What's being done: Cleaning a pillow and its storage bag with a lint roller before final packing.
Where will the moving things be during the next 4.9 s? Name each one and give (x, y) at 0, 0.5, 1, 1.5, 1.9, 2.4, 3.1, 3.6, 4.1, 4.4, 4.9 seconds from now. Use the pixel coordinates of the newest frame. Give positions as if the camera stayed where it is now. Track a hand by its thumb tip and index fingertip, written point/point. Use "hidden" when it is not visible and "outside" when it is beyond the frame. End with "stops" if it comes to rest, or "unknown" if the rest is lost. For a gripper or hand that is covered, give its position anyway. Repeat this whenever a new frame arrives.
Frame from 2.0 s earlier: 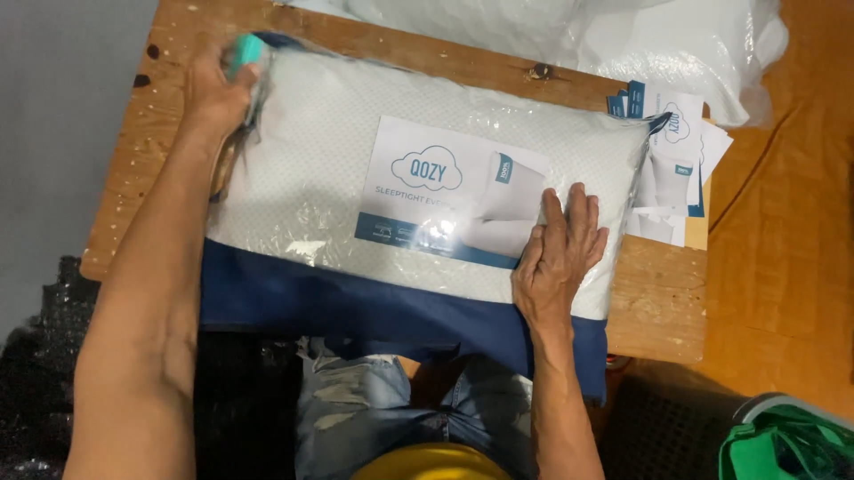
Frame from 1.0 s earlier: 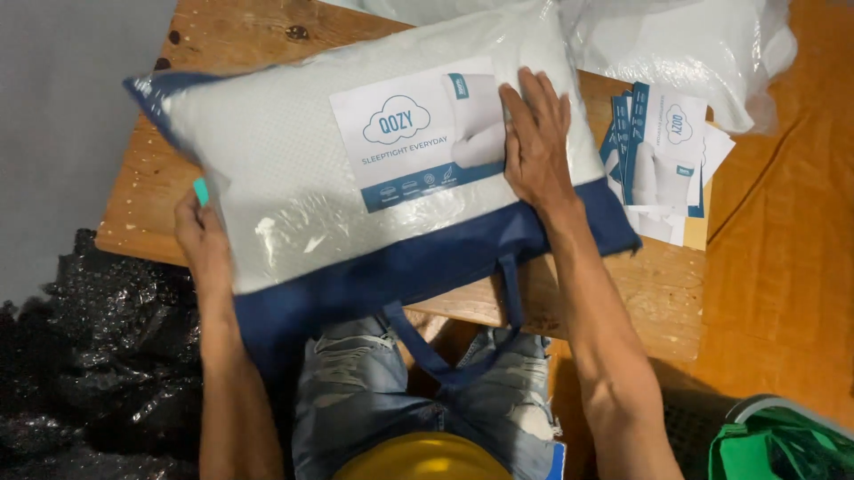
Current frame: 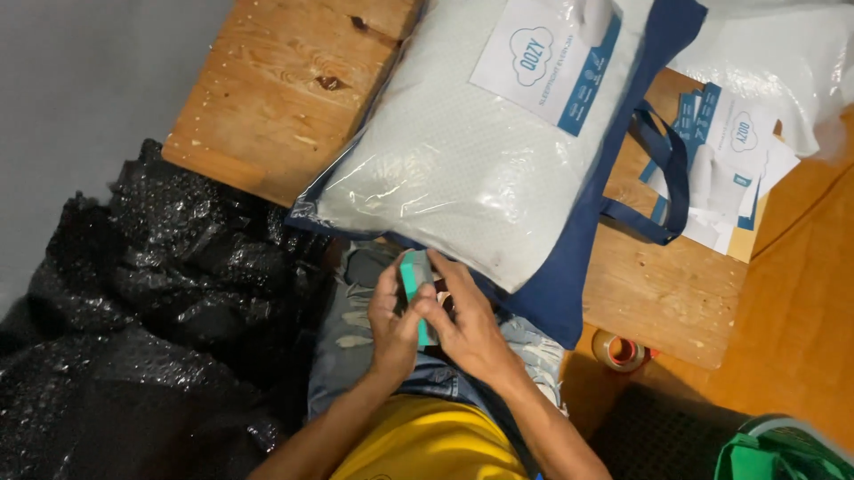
pillow in blue and clear storage bag: (514, 113) (514, 113) (513, 109) (505, 106) (496, 103) (494, 97) (499, 96) (497, 101) (496, 107) (492, 107) (482, 111)
teal cleaning brush: (418, 296) (403, 297) (279, 211) (341, 252) (390, 255) (357, 236) (436, 277) (433, 277) (458, 285) (510, 354) (559, 375)
left hand: (431, 288)/(411, 257) (342, 240)/(342, 243) (289, 207)/(296, 204) (328, 216)/(338, 226) (311, 212)/(320, 228) (329, 217)/(339, 224) (376, 239)/(382, 244) (407, 258)/(412, 255) (435, 274)/(437, 280) (438, 272)/(431, 300) (467, 285)/(475, 297)
right hand: (418, 301)/(429, 250) (405, 302)/(411, 281) (291, 224)/(277, 215) (353, 267)/(332, 258) (399, 264)/(386, 251) (365, 247)/(351, 236) (434, 289)/(432, 290) (439, 290)/(428, 275) (468, 297)/(461, 291) (553, 368)/(505, 343) (574, 382)/(558, 374)

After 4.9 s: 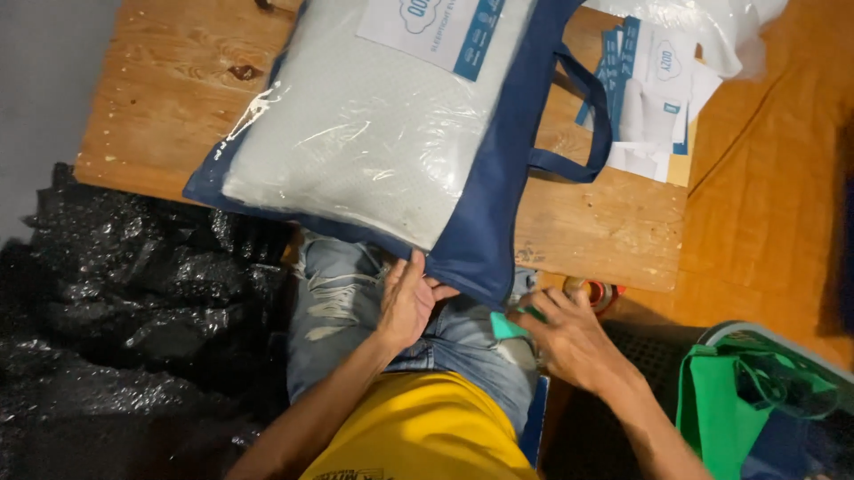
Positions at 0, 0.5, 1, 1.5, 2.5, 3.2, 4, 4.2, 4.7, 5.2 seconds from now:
pillow in blue and clear storage bag: (403, 73) (411, 75) (414, 62) (436, 69) (443, 102) (438, 116) (466, 91) (439, 69) (424, 55) (408, 73)
teal cleaning brush: (515, 324) (502, 317) (528, 258) (389, 216) (342, 242) (348, 135) (228, 59) (227, 154) (414, 249) (384, 230)
left hand: (419, 254)/(429, 265) (466, 277)/(465, 289) (221, 150)/(206, 162) (313, 263)/(306, 268) (372, 265)/(336, 197) (363, 153)/(329, 114) (255, 65)/(226, 69) (261, 161)/(230, 154) (448, 271)/(421, 233) (360, 245)/(356, 195)
right hand: (531, 328)/(514, 323) (509, 325)/(500, 305) (521, 268)/(541, 233) (390, 237)/(390, 206) (356, 257)/(336, 219) (453, 244)/(453, 192) (554, 187)/(621, 144) (577, 105)/(631, 27) (491, 60)/(496, 22) (386, 250)/(376, 226)

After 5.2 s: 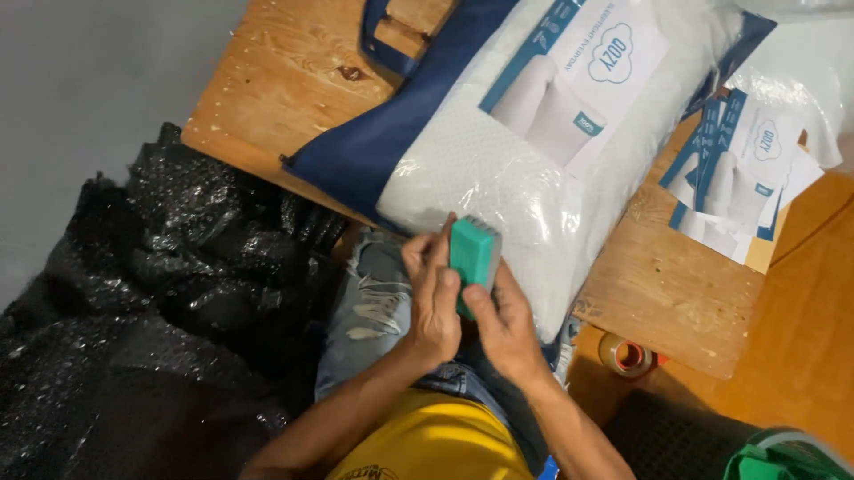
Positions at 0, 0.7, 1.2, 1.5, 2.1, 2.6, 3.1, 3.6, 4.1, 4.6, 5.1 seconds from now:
pillow in blue and clear storage bag: (534, 120) (533, 115) (537, 112) (531, 108) (538, 109) (530, 104) (534, 114) (534, 107) (525, 99) stops
teal cleaning brush: (472, 263) (379, 188) (295, 182) (325, 162) (287, 162) (351, 172) (364, 208) (348, 204) (379, 228) (405, 248) (432, 270)
left hand: (447, 273)/(449, 222) (329, 184)/(296, 168) (330, 191)/(312, 173) (283, 168)/(298, 168) (285, 154)/(293, 162) (319, 171)/(331, 185) (299, 171)/(307, 187) (323, 169)/(326, 187) (315, 154)/(329, 165) (355, 177)/(362, 188) (381, 193)/(388, 199)
right hand: (472, 284)/(465, 257) (374, 191)/(372, 168) (295, 199)/(283, 185) (329, 195)/(309, 154) (294, 156)/(279, 144) (369, 200)/(349, 148) (367, 228)/(355, 201) (358, 207)/(338, 194) (377, 237)/(376, 237) (400, 237)/(397, 239) (447, 290)/(444, 294)

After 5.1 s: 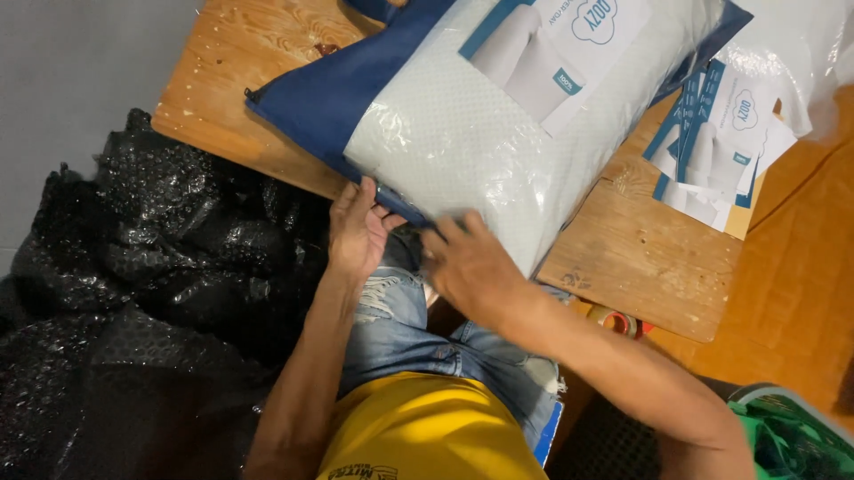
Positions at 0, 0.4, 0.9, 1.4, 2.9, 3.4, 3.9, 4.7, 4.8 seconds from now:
pillow in blue and clear storage bag: (504, 69) (494, 73) (492, 78) (452, 119) (561, 72) (518, 108) (525, 101) (526, 94) (520, 101)
teal cleaning brush: (424, 251) (440, 269) (504, 383) (690, 186) outside (720, 158) outside (742, 60) outside
left hand: (367, 174)/(374, 181) (404, 195)/(411, 194) (435, 239)/(416, 259) (246, 196)/(292, 212) (347, 15)/(304, 82) (346, 50)/(311, 68) (592, 61)/outside (567, 121)/(534, 26) (562, 125)/(528, 31)
right hand: (440, 270)/(437, 275) (446, 272)/(443, 269) (500, 373)/(514, 375) (673, 203)/(684, 155) outside (748, 137)/(712, 137) (704, 4)/outside (749, 67)/(756, 67) outside

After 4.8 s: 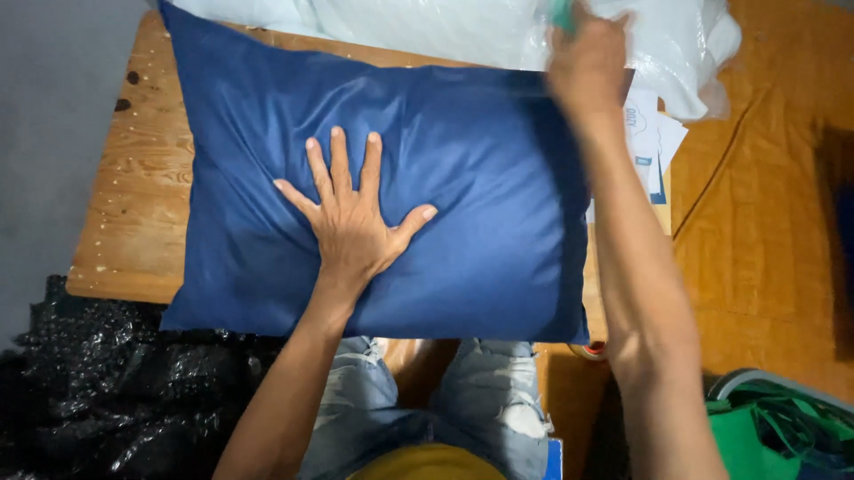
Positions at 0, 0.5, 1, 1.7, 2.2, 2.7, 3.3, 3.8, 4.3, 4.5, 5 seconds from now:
pillow in blue and clear storage bag: (387, 197) (385, 200) (393, 193) (401, 191) (403, 187) stops
teal cleaning brush: (564, 19) (573, 92) (413, 137) (605, 118) (496, 119) (621, 139) (445, 142) (626, 158) (616, 140) (447, 168) (618, 201)
left hand: (434, 208)/(373, 138) (434, 213)/(371, 141) (427, 204)/(372, 132) (446, 169)/(382, 105) (425, 140)/(403, 96) (429, 138)/(402, 95) (414, 135)/(399, 95) (423, 134)/(401, 95) stops
right hand: (594, 20)/(568, 17) (570, 104)/(573, 92) (418, 156)/(407, 110) (610, 118)/(626, 97) (479, 144)/(486, 97) (620, 139)/(644, 116) (434, 165)/(441, 115) (621, 164)/(641, 143) (606, 150)/(630, 125) (435, 187)/(441, 131) (618, 203)/(633, 184)

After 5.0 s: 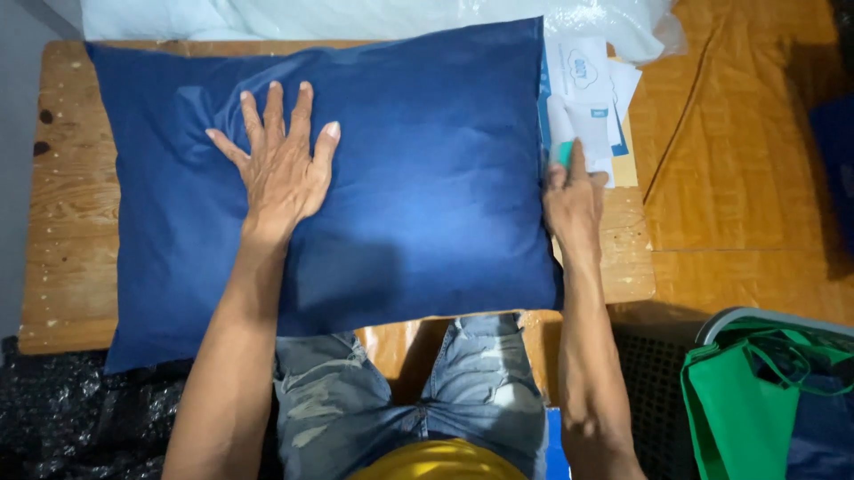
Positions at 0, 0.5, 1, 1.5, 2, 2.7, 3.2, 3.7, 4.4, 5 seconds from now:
teal cleaning brush: (563, 160) (363, 195) (556, 179) (423, 209) (534, 198) (543, 219) (560, 212) (401, 251) (395, 276) (586, 277)
left hand: (333, 124)/(306, 87) (333, 129)/(307, 87) (335, 125)/(308, 86) (325, 161)/(301, 117) (326, 153)/(301, 113) (331, 156)/(304, 115) (324, 162)/(301, 119) (344, 200)/(321, 152) (340, 193)/(320, 147) (339, 190)/(318, 142)
right hand: (561, 163)/(577, 139) (355, 214)/(342, 160) (550, 186)/(571, 155) (404, 200)/(410, 230) (518, 210)/(550, 170) (544, 225)/(560, 195) (559, 220)/(578, 192) (381, 269)/(382, 228) (381, 286)/(395, 271) (571, 274)/(614, 257)

